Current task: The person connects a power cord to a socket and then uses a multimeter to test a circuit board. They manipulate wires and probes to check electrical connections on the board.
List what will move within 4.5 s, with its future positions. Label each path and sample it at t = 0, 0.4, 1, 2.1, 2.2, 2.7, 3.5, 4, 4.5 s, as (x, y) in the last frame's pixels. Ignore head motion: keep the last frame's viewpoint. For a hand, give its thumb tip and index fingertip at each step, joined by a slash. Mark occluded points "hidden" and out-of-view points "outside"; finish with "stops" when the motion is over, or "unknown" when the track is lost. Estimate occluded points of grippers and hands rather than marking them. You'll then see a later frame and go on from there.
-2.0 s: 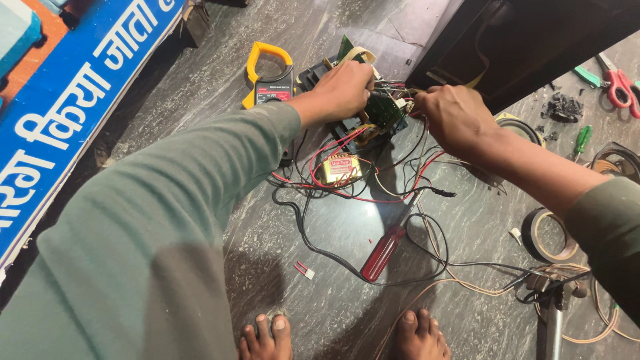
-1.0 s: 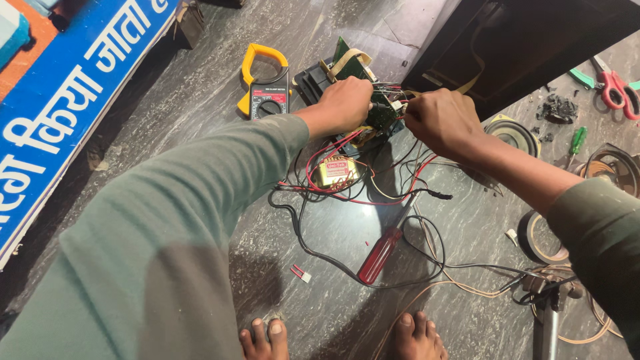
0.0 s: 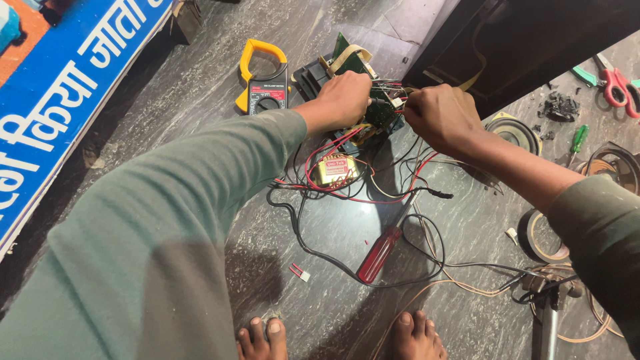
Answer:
left hand: (368, 102)/(359, 101) (369, 102)/(360, 99) (369, 102)/(361, 96) (369, 99)/(363, 93) (369, 97)/(366, 92) stops

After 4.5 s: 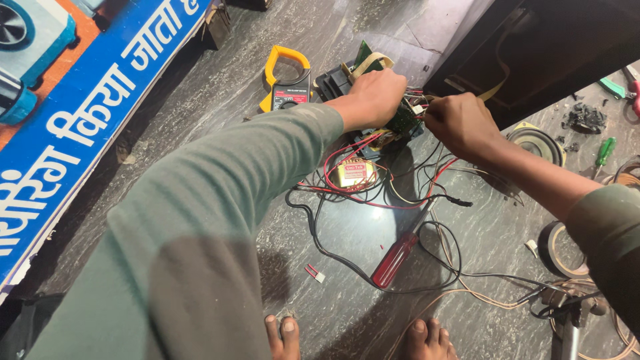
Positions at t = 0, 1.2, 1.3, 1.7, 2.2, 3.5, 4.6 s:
red multimeter probe: (425, 102) (425, 100) (424, 101) (424, 100) (427, 108) (427, 106) (452, 58)
black multimeter probe: (405, 95) (407, 95) (406, 96) (406, 95) (407, 99) (405, 97) (295, 95)
left hand: (385, 100)/(389, 97) (386, 102)/(389, 100) (385, 102)/(389, 101) (389, 103)/(391, 100) (386, 103)/(389, 101) (387, 104)/(388, 102) (305, 108)/(291, 104)
right hand: (424, 115)/(432, 117) (426, 115)/(434, 117) (426, 115)/(435, 118) (426, 115)/(434, 119) (427, 117)/(433, 122) (434, 109)/(438, 111) (452, 66)/(462, 65)

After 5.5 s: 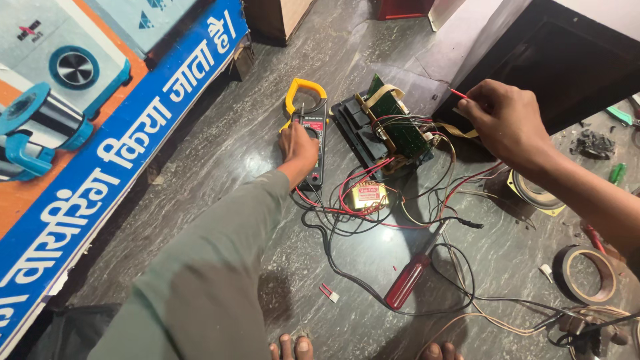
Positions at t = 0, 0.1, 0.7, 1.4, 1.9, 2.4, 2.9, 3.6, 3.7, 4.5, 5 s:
red multimeter probe: (461, 95) (460, 94) (454, 98) (445, 109) (454, 102) (447, 108) (440, 106) (443, 108) (442, 107) (444, 130) (437, 141)
black multimeter probe: (301, 119) (302, 119) (304, 122) (309, 127) (308, 128) (307, 132) (315, 130) (318, 127) (320, 126) (348, 96) (399, 118)
left hand: (313, 140)/(301, 129) (313, 142)/(300, 128) (312, 132)/(300, 132) (314, 130)/(302, 139) (310, 140)/(311, 127) (305, 142)/(308, 131) (308, 145)/(311, 135) (312, 140)/(314, 131) (313, 138)/(314, 129) (341, 98)/(340, 90) (391, 130)/(383, 127)
right hand: (460, 103)/(469, 103) (461, 102)/(470, 102) (456, 104)/(463, 102) (447, 117)/(453, 118) (455, 111)/(463, 111) (447, 116)/(454, 116) (441, 113)/(448, 113) (443, 116)/(451, 117) (443, 116)/(449, 117) (453, 134)/(454, 127) (439, 142)/(445, 143)

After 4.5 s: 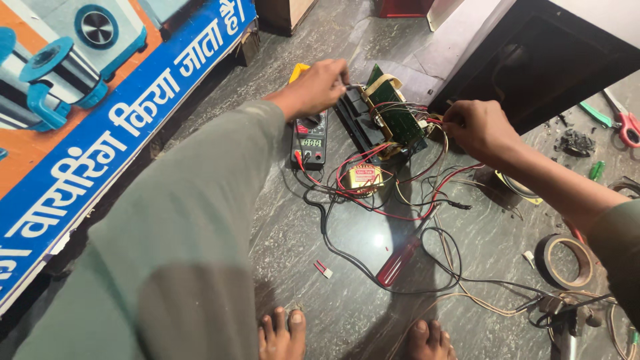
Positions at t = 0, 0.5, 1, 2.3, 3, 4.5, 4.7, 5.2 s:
red multimeter probe: (437, 122) (430, 132) (430, 137) (430, 127) stops
black multimeter probe: (348, 87) (396, 109) (410, 120) stops
left hand: (341, 88)/(341, 81) (388, 120)/(380, 117) (402, 125)/(393, 123) stops
right hand: (446, 125)/(446, 119) (433, 133)/(437, 135) (436, 136)/(442, 141) (430, 132)/(440, 135) stops

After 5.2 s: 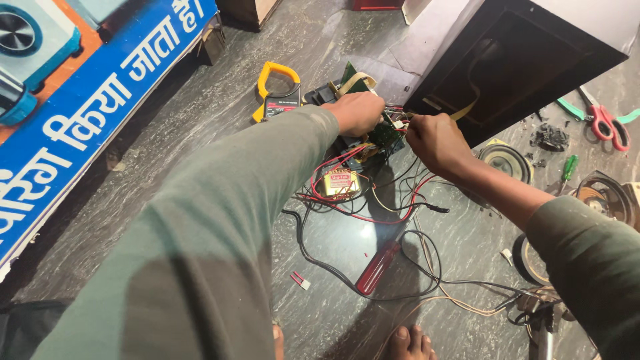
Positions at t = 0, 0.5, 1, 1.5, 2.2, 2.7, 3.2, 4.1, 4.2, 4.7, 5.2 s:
red multimeter probe: (407, 123) (406, 124) (407, 124) (407, 125) (405, 121) (409, 124) (406, 135) (421, 130) (429, 128) (480, 118) (459, 126)
black multimeter probe: (387, 117) (388, 117) (387, 117) (387, 117) (387, 117) (381, 111) (327, 120) (293, 153) (292, 154) (263, 163) (267, 147)
clamp multimeter with yellow jaws: (281, 107) (281, 107) (281, 107) (281, 107) (281, 107) (281, 107) (281, 107) (280, 123) stops
left hand: (378, 123)/(370, 118) (379, 122)/(372, 117) (380, 121)/(373, 117) (381, 121)/(373, 115) (380, 120)/(374, 116) (378, 114)/(368, 111) (321, 115)/(314, 105) (295, 151)/(283, 134) (293, 152)/(281, 135) (263, 173)/(265, 149) (251, 157)/(263, 143)
right hand: (408, 129)/(415, 134) (408, 130)/(415, 134) (408, 130)/(415, 134) (409, 130)/(415, 133) (407, 126)/(413, 129) (413, 126)/(418, 126) (419, 137)/(416, 128) (432, 135)/(436, 125) (442, 134)/(443, 129) (494, 125)/(490, 124) (475, 130)/(472, 126)

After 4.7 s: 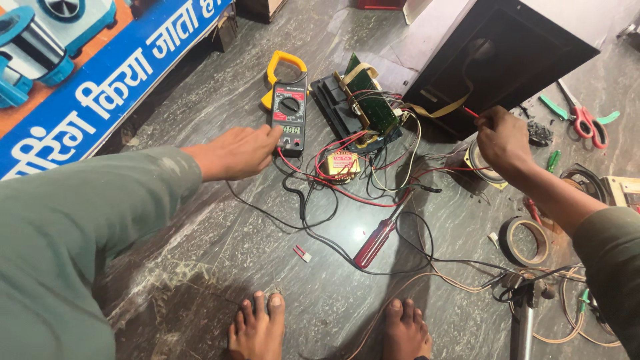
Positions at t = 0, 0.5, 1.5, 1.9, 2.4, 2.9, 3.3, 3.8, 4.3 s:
red multimeter probe: (472, 113) (453, 119) (492, 173) (486, 195) (477, 202) hidden hidden hidden hidden
black multimeter probe: (274, 138) (279, 123) (231, 158) (206, 198) (206, 198) (206, 198) hidden hidden hidden
left hand: (269, 155)/(272, 133) (258, 139)/(270, 127) (215, 172)/(224, 147) (208, 164)/(196, 155) (258, 134)/(246, 120) (323, 99)/(309, 78) (484, 136)/(466, 115) (569, 256)/(578, 257) (573, 267)/(593, 265)
right hand: (485, 120)/(481, 119) (467, 123)/(465, 119) (495, 177)/(500, 176) (492, 203)/(495, 205) (481, 220)/(482, 219) (490, 243)/(481, 222) (606, 295)/(597, 272) outside outside

